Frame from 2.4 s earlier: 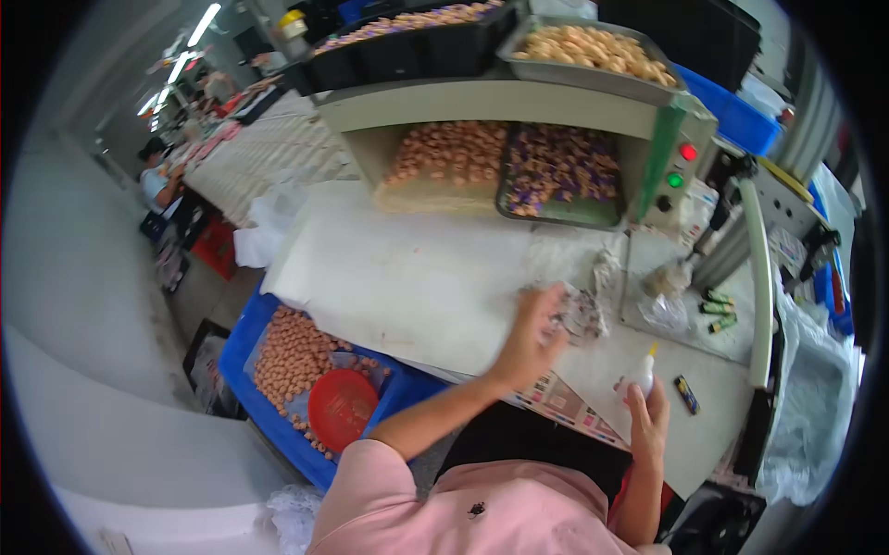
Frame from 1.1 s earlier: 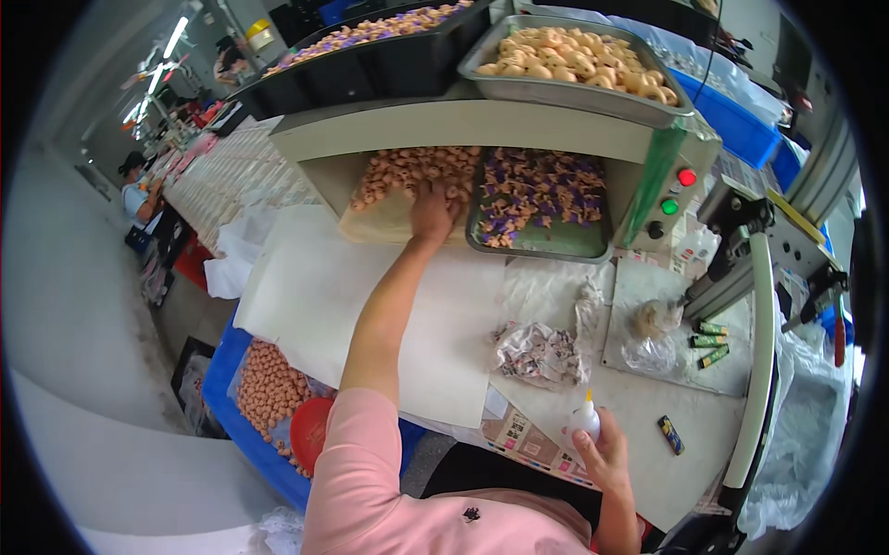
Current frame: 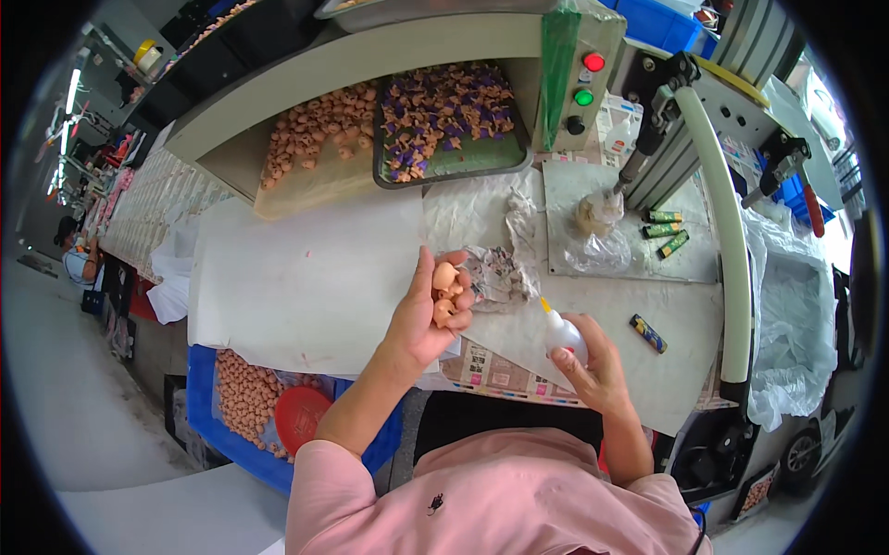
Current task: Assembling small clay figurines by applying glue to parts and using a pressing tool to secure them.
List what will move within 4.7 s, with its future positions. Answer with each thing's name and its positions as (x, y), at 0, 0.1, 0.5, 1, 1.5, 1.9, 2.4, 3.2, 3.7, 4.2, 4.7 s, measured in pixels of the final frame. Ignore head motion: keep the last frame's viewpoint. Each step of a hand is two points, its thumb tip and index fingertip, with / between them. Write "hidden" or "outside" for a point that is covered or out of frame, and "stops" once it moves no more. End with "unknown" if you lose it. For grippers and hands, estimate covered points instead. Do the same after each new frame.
white glue bottle with yellow tip: (563, 334) (568, 337) (607, 343) (601, 350) (599, 353) (600, 354) (606, 359) (603, 360) (606, 360) (603, 333) (548, 293)
peach figurine head: (444, 276) (480, 290) (538, 323) (546, 329) (546, 330) (545, 332) (549, 332) (552, 332) (553, 331) (543, 332) (473, 347)
peach figurine head: (450, 291) (484, 309) hidden hidden hidden hidden hidden hidden hidden hidden hidden
peach figurine head: (443, 312) (478, 331) (520, 351) (526, 357) (525, 359) (525, 359) (527, 360) (527, 361) (529, 360) (519, 363) (457, 382)
left hand: (417, 246)/(462, 254) (457, 273)/(497, 272) (527, 323)/(537, 305) (538, 330)/(545, 316) (537, 332)/(545, 319) (536, 334)/(544, 321) (541, 337)/(544, 318) (544, 340)/(546, 315) (545, 338)/(547, 315) (533, 337)/(538, 318) (453, 347)/(477, 336)
right hand: (553, 351)/(558, 324) (559, 351)/(566, 321) (596, 356)/(621, 332) (594, 354)/(618, 333) (589, 355)/(612, 334) (593, 355)/(613, 337) (602, 359)/(621, 342) (602, 358)/(620, 342) (605, 359)/(625, 341) (601, 339)/(620, 324) (540, 308)/(555, 292)

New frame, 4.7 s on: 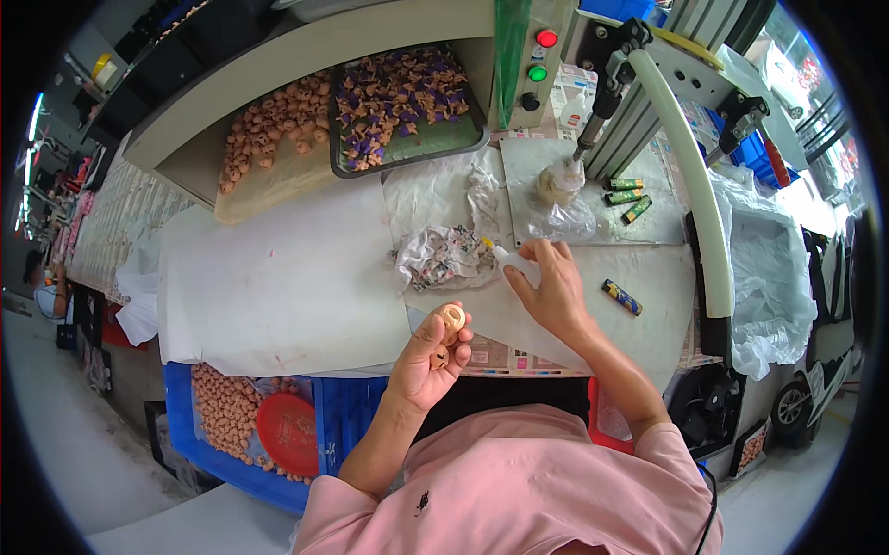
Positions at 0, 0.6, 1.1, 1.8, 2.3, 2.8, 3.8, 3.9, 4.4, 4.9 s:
long white press lever: (697, 175) (697, 175) (697, 175) (697, 175) (710, 178) (678, 88) outside outside outside (723, 184)
peach figurine head: (451, 318) (377, 350) (439, 288) (517, 309) (517, 285) (509, 283) (593, 176) (596, 176) (608, 184) hidden
peach figurine head: (439, 357) (368, 392) (416, 333) hidden hidden hidden hidden hidden hidden (566, 185)
purple and peach figurine body: hidden hidden (461, 269) (531, 301) (528, 272) (507, 266) (587, 160) (587, 162) hidden hidden
assembled purple and peach figurine: hidden hidden hidden hidden hidden (647, 166) (761, 298) hidden hidden hidden
left hand: (431, 319)/(454, 306) (355, 353)/(381, 336) (423, 294)/(435, 271) (510, 309)/(516, 300) (507, 282)/(512, 279) (499, 283)/(505, 264) (593, 174)/(584, 173) (602, 178)/(592, 175) (610, 189)/(595, 180) (586, 192)/(577, 178)
right hand: (514, 272)/(529, 254) (437, 115)/(438, 114) (470, 282)/(461, 256) (543, 320)/(537, 305) (680, 192)/(672, 157) (721, 88)/(722, 74) (755, 294)/(758, 296) (759, 288)/(763, 285) (734, 94)/(748, 74) (790, 163)/(777, 144)

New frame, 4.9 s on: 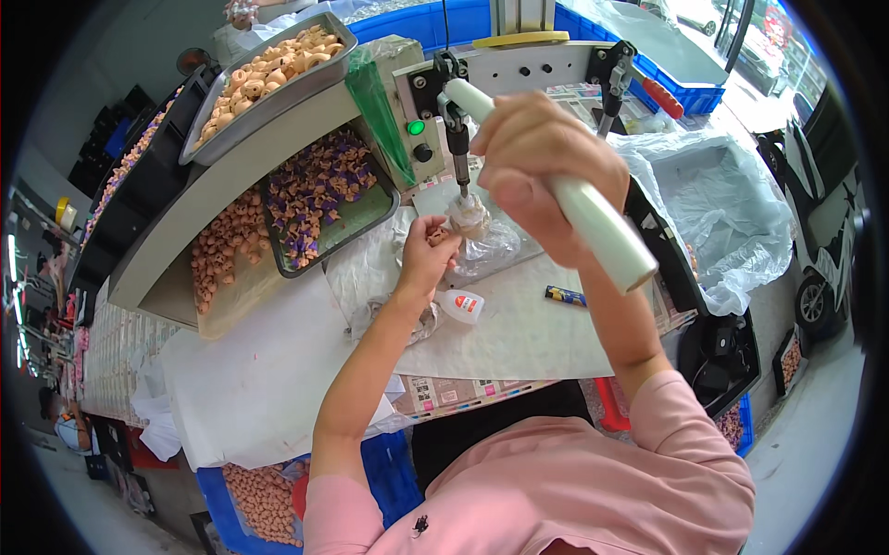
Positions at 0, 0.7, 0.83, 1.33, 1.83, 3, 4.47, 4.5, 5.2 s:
white glue bottle with yellow tip: (463, 305) (459, 305) (463, 305) (509, 320) (501, 332) (509, 339) (455, 295) stops
long white press lever: (556, 180) (532, 182) stops
peach figurine head: hidden (403, 333) (406, 337) (419, 341) (427, 340) (431, 339) (352, 397) (349, 400) (337, 389)
peach figurine head: (438, 237) (393, 368) (396, 373) (410, 377) (418, 376) (420, 376) (349, 432) (347, 435) (336, 427)
left hand: (457, 236)/(447, 225) (387, 333)/(405, 312) (392, 343)/(406, 320) (413, 348)/(412, 329) (421, 349)/(419, 329) (430, 353)/(420, 330) (334, 402)/(354, 390) (333, 404)/(352, 392) (327, 397)/(335, 379)
right hand: (492, 173)/(493, 150) (451, 321)/(452, 296) (453, 324)/(453, 299) (465, 342)/(478, 315) (461, 348)/(473, 326) (467, 349)/(480, 328) (318, 261)/(310, 252) (311, 253)/(302, 246) (327, 319)/(326, 306)

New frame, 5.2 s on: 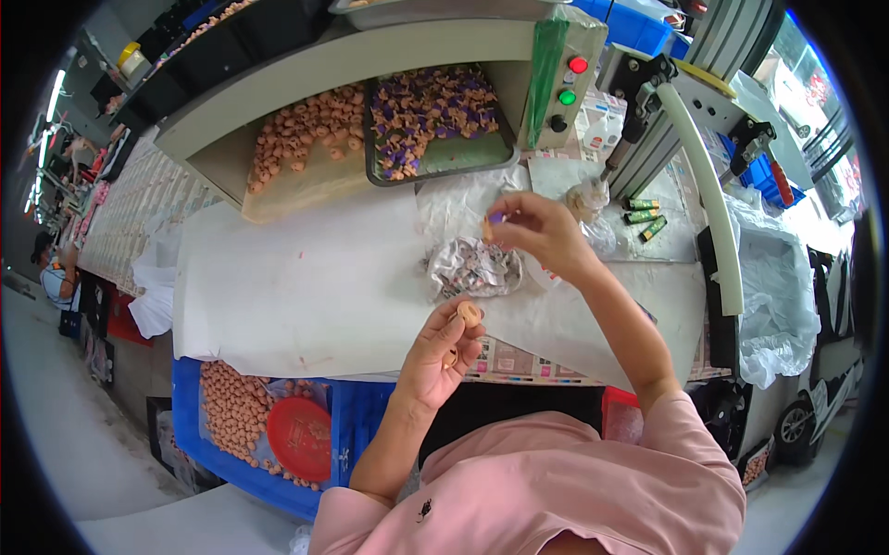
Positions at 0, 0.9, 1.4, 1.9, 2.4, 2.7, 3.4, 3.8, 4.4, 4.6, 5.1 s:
white glue bottle with yellow tip: (545, 273) (545, 273) (545, 273) (545, 273) (545, 273) (545, 273) (545, 273) (545, 273) (545, 273) (545, 273) (562, 273)
long white press lever: (711, 190) (711, 190) (711, 190) (711, 190) (711, 190) (711, 190) (711, 190) (695, 42) (734, 202) (719, 202) (719, 202)
peach figurine head: hidden hidden hidden (648, 205) (633, 212) (776, 245) hidden hidden hidden hidden hidden
peach figurine head: (469, 314) (568, 318) (582, 324) (596, 313) (598, 293) (595, 250) (629, 206) (630, 212) hidden hidden hidden
peach figurine head: (449, 358) hidden hidden hidden hidden hidden hidden hidden (584, 228) (574, 258) (551, 309)
purple and peach figurine body: hidden hidden hidden (657, 207) (642, 219) hidden hidden hidden hidden hidden hidden
purple and peach figurine body: (493, 223) (586, 315) (601, 318) (600, 297) (589, 277) (585, 237) (636, 208) (637, 212) hidden hidden hidden
left hand: (455, 319)/(467, 302) (561, 322)/(562, 306) (578, 327)/(580, 314) (593, 313)/(590, 306) (592, 294)/(594, 277) (595, 253)/(594, 241) (634, 213)/(623, 196) (631, 216)/(623, 201) (592, 230)/(590, 210) (576, 260)/(581, 243) (544, 309)/(554, 291)
right hand: (496, 230)/(493, 217) (587, 326)/(584, 308) (606, 328)/(603, 307) (729, 49)/(720, 31) (632, 221)/(637, 202) (766, 255)/(772, 243) (763, 266)/(766, 250) (745, 79)/(743, 60) (736, 259)/(758, 224) (633, 275)/(643, 247) (597, 292)/(603, 267)

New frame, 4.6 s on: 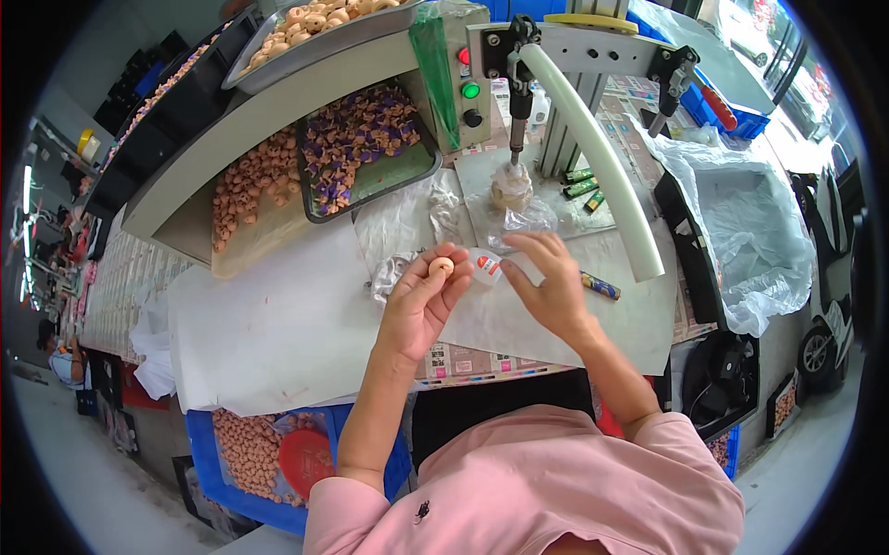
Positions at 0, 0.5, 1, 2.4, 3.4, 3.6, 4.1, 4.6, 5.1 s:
white glue bottle with yellow tip: (485, 265) (501, 267) (529, 312) (526, 321) (534, 325) (537, 314) (476, 284) (469, 274) (469, 274)
peach figurine head: (442, 266) (436, 319) (451, 321) hidden (457, 319) (454, 320) (406, 340) (343, 362) (314, 349)
left hand: (442, 268)/(449, 248) (425, 321)/(439, 300) (441, 325)/(452, 308) unknown
right hand: (512, 267)/(515, 235) (494, 289)/(498, 262) (502, 324)/(513, 305) (498, 328)/(512, 310) (509, 329)/(523, 313) (509, 320)/(522, 307) (452, 296)/(461, 279) (308, 214)/(303, 205) (307, 205)/(302, 199)

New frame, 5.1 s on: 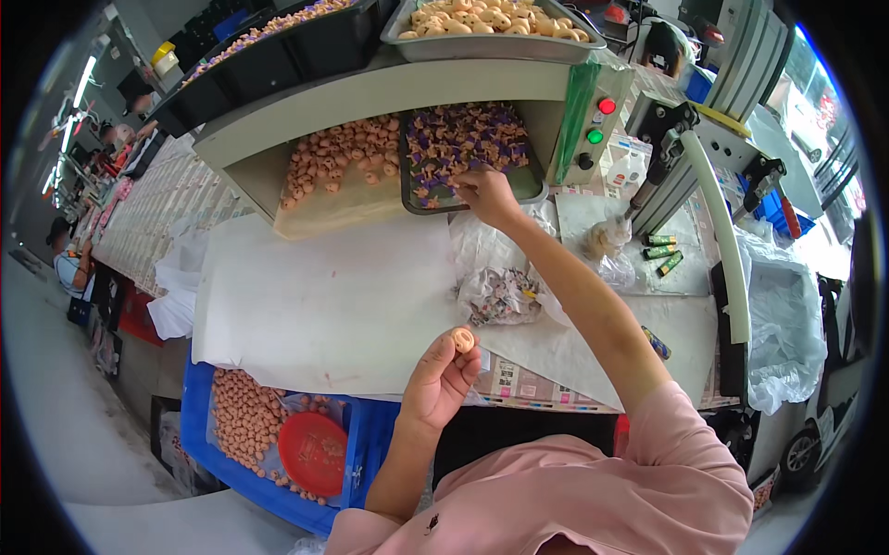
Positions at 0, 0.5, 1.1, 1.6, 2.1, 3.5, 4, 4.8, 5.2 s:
long white press lever: (724, 229) (724, 229) (724, 229) (724, 229) (713, 128) (746, 107) (746, 107) (736, 93) (784, 236)
peach figurine head: (463, 339) (507, 321) (546, 334) (565, 322) (588, 316) (660, 252) (667, 239) (660, 240) hidden
purple and peach figurine body: (454, 185) (523, 321) (559, 330) (575, 316) (593, 300) (658, 237) (664, 225) (665, 238) hidden
left hand: (441, 342)/(463, 330) (495, 322)/(508, 310) (545, 337)/(545, 325) (560, 322)/(563, 316) (579, 314)/(585, 303) (659, 251)/(658, 243) (669, 239)/(664, 234) (655, 244)/(651, 235) (638, 245)/(638, 228)
right hand: (462, 192)/(458, 185) (532, 321)/(528, 311) (564, 333)/(566, 326) (579, 321)/(581, 312) (757, 166)/(763, 139) (790, 321)/(791, 317) (789, 334)/(791, 330) (749, 108)/(749, 98) (794, 236)/(777, 222)

